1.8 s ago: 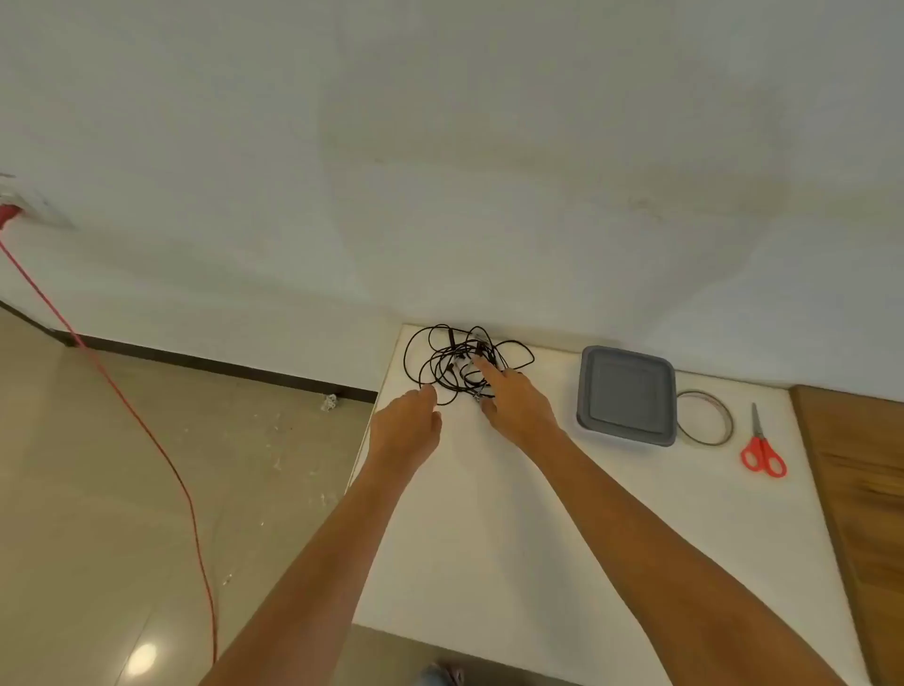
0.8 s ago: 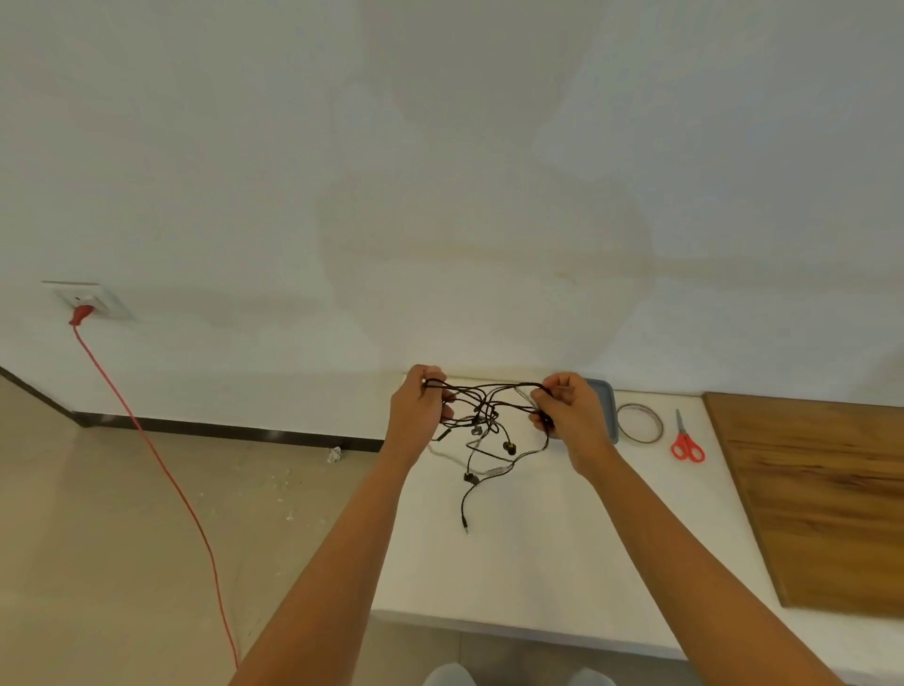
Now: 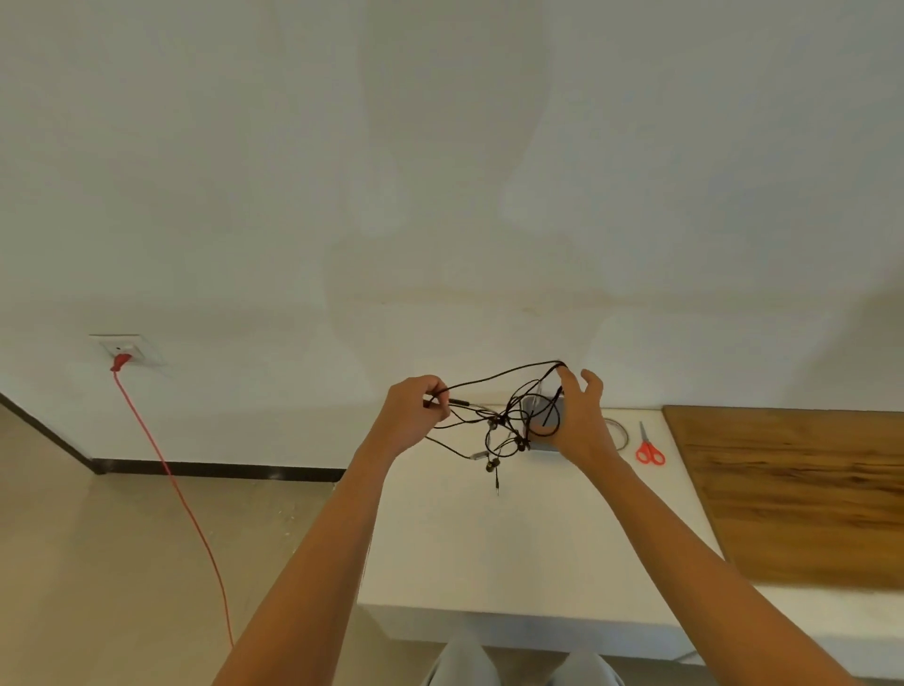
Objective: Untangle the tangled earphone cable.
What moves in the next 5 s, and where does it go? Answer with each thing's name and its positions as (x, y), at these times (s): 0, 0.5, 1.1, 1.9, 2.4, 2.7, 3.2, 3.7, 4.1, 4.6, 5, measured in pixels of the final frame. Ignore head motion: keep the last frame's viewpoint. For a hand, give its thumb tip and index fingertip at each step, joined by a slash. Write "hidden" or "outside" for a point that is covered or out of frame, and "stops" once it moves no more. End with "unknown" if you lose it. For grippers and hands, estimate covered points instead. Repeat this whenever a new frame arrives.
black wired earphones: (514, 419) (558, 440) (526, 421) (479, 418) (492, 427) (501, 426) (521, 424) (548, 458) (521, 483) (586, 481) (588, 473)
black wired earphones with silver remote: hidden hidden hidden hidden hidden hidden (421, 408) (435, 410) (489, 373) (402, 378) (437, 401)
left hand: (443, 406)/(444, 407) (380, 385)/(392, 378) (537, 422)/(525, 403) (472, 385)/(472, 398) (461, 375)/(461, 383) (440, 398)/(443, 402) (387, 415)/(400, 413) (409, 404)/(414, 405) (470, 364)/(473, 364) (371, 367)/(378, 366) (418, 388)/(420, 386)
right hand: (527, 438)/(556, 373) (619, 404)/(610, 387) (527, 388)/(516, 363) (544, 402)/(546, 383) (513, 417)/(513, 397) (556, 402)/(550, 401) (626, 396)/(630, 395) (590, 408)/(594, 399) (491, 484)/(500, 471) (597, 466)/(591, 462) (598, 457)/(589, 455)

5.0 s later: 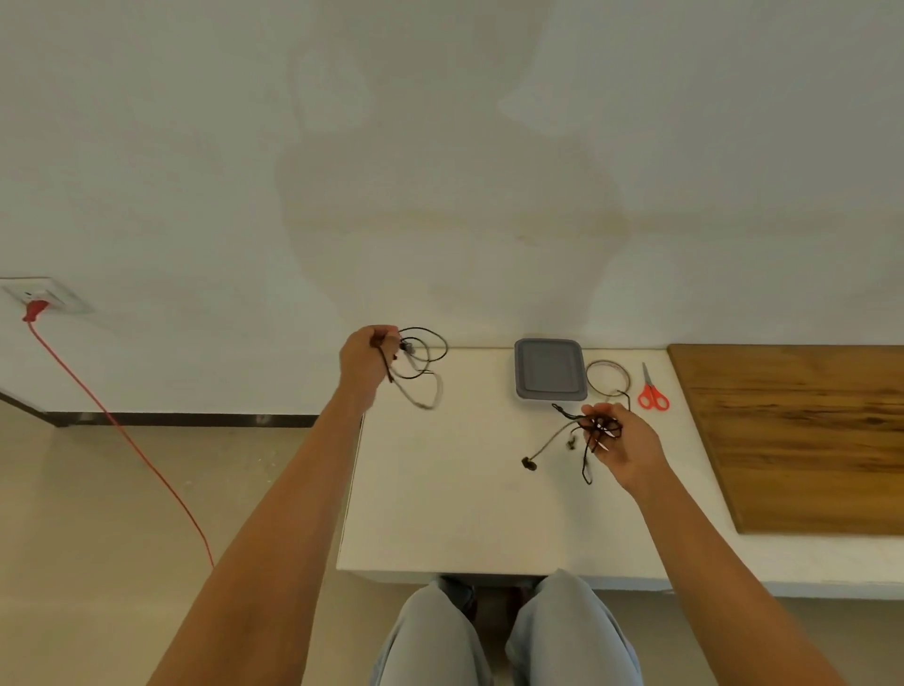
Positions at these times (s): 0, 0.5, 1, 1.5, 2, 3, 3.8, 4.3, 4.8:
black wired earphones: (590, 429) (538, 415) (537, 445) (519, 439) (519, 415) (497, 440) (488, 442) (469, 451) (462, 424)
black wired earphones with silver remote: (412, 359) (461, 402) (444, 496) stops
left hand: (392, 337)/(395, 334) (453, 390)/(448, 363) (490, 398)/(491, 423) (420, 461)/(389, 456) (336, 442)/(324, 454) (400, 425)/(348, 466) (341, 409)/(334, 438) (383, 394)/(393, 411) (400, 370)/(412, 412)
right hand: (603, 412)/(593, 411) (545, 384)/(524, 397) (536, 394)/(520, 412) (602, 407)/(600, 412) (635, 394)/(624, 389) (588, 430)/(599, 448) (580, 437)/(591, 451) (551, 458)/(538, 474) (496, 432)/(485, 451)

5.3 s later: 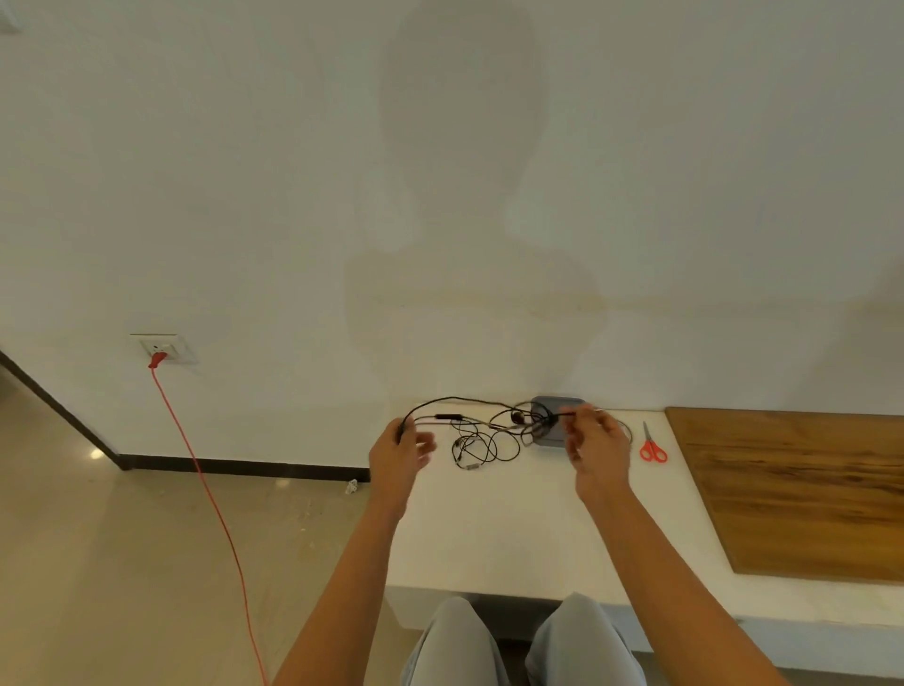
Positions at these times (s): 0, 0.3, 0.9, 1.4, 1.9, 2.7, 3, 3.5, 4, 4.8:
black wired earphones: (506, 413) (516, 472) (497, 490) (527, 494) (515, 484) (517, 477) (522, 442) (507, 452) (509, 455) (468, 416)
left hand: (406, 425)/(420, 438) (403, 500)/(413, 504) (516, 393)/(530, 408) (403, 358)/(422, 365) (511, 445)/(472, 439) (478, 433)/(463, 426) (478, 434)/(446, 433) (465, 413)/(471, 420) (449, 397)/(457, 398) (475, 348)/(485, 350)
right hand: (584, 407)/(584, 410) (620, 384)/(616, 387) (523, 402)/(529, 385) (519, 473)/(523, 465) (517, 448)/(521, 444) (530, 448)/(528, 451) (589, 427)/(586, 425) (552, 459)/(545, 461) (544, 500)/(579, 493) (456, 454)/(450, 436)

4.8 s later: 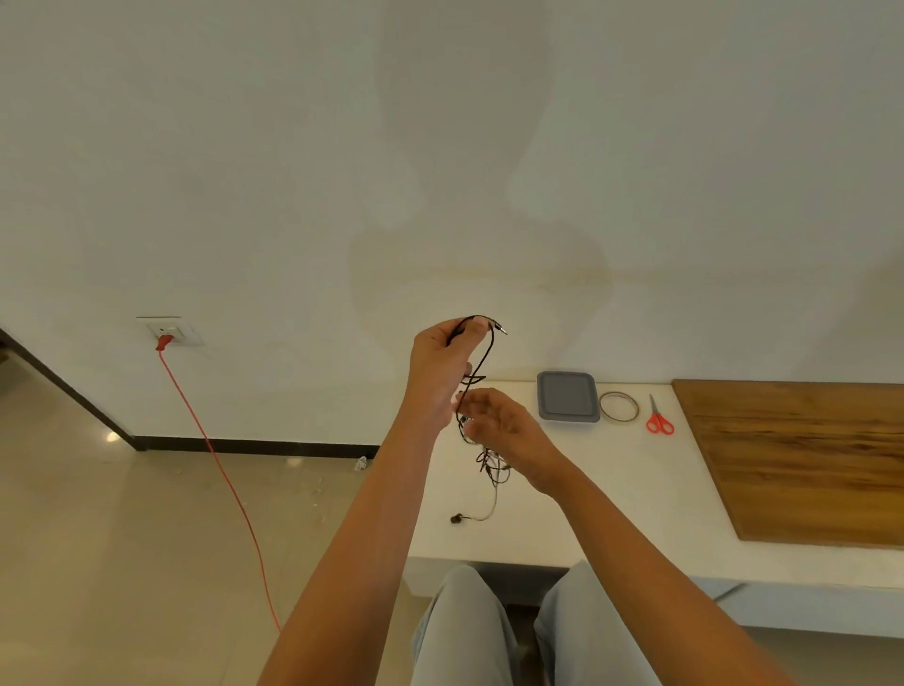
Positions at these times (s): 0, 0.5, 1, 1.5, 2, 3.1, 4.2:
black wired earphones: (475, 389) (534, 445) (504, 444) (505, 433) (518, 411) (587, 407) (514, 425)
left hand: (481, 320)/(490, 321) (397, 331)/(404, 337) (510, 395)/(494, 412) (456, 383)/(439, 394) (452, 380)/(442, 385) (421, 369)/(429, 379) (509, 440)/(512, 429)
right hand: (463, 427)/(457, 409) (548, 447)/(535, 455) (512, 415)/(492, 421) (519, 429)/(520, 423) (552, 391)/(554, 408) (622, 412)/(620, 409) (550, 385)/(548, 365)

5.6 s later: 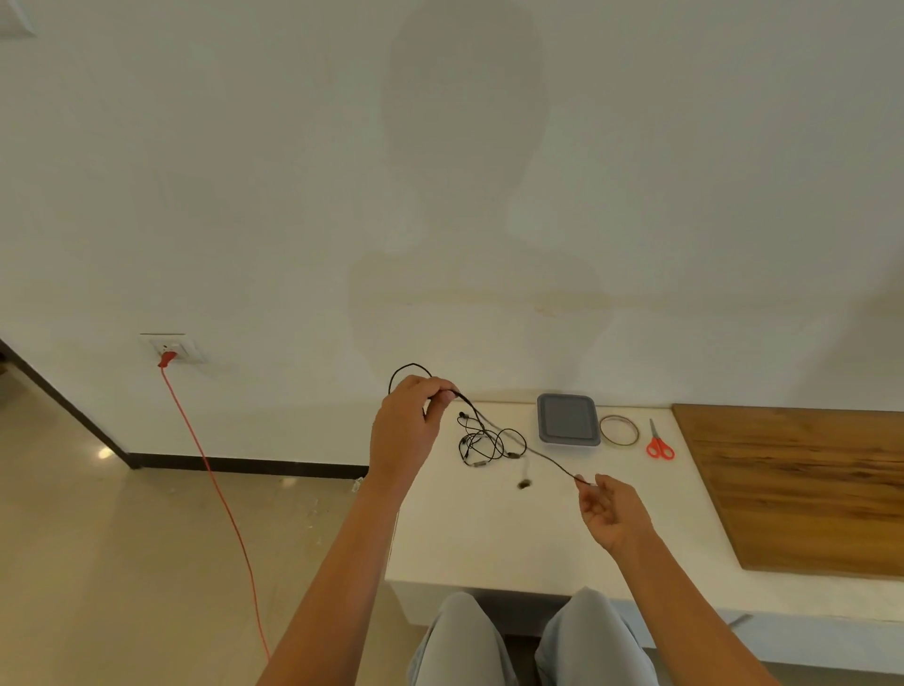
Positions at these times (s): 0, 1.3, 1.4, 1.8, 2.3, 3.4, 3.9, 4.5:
black wired earphones: (477, 413) (469, 431) (476, 422) (519, 451) (469, 471) (507, 511) (525, 509) (505, 413)
left hand: (448, 389)/(456, 390) (449, 356)/(469, 365) (455, 358)/(475, 361) (409, 358)/(418, 349) (451, 370)/(470, 371) (458, 385)/(461, 368) (466, 417)/(472, 427) (398, 352)/(405, 341)
right hand: (588, 476)/(582, 473) (457, 435)/(472, 400) (450, 433)/(462, 408) (548, 459)/(530, 458) (484, 412)/(475, 414) (469, 422)/(466, 408) (504, 412)/(501, 421) (515, 409)/(509, 419)

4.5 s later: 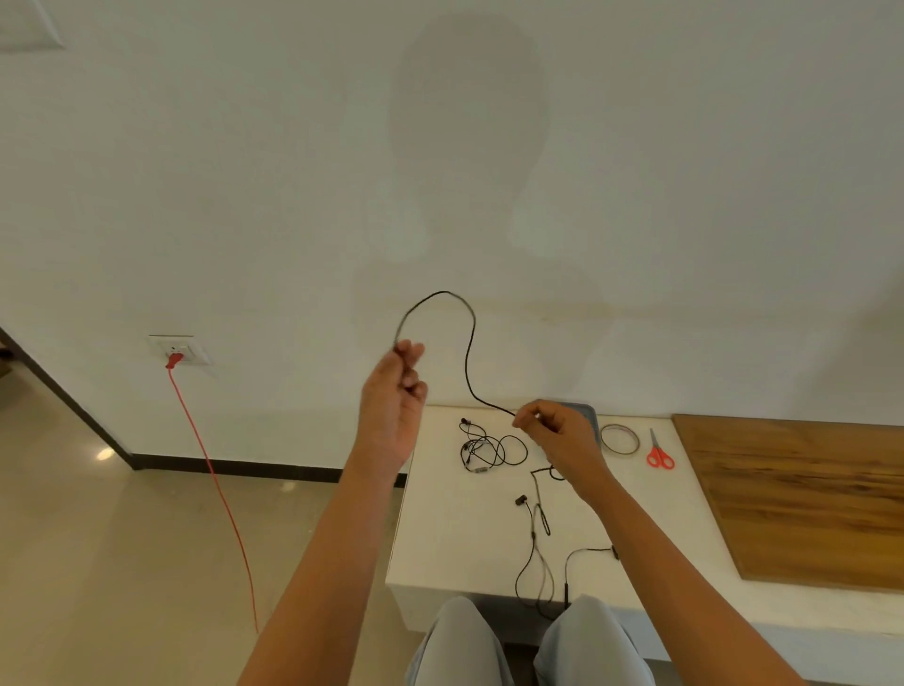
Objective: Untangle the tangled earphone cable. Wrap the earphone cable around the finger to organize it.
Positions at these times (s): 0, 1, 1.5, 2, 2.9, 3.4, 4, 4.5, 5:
black wired earphones: (508, 417) (519, 406) (539, 476) (505, 418) (487, 425) (486, 421) (449, 365) (468, 376) (477, 400)
left hand: (406, 356)/(413, 345) (345, 373)/(344, 381) (499, 412)/(503, 412) (368, 398)/(386, 407) (473, 390)/(465, 422) (482, 385)/(476, 406) (429, 315)/(430, 329) (454, 326)/(450, 339) (497, 366)/(488, 372)
right hand: (518, 414)/(513, 424) (565, 407)/(553, 418) (489, 412)/(492, 434) (524, 417)/(523, 435) (505, 419)/(499, 428) (496, 422)/(490, 427) (514, 496)/(520, 526) (512, 544)/(532, 492) (515, 445)/(518, 435)

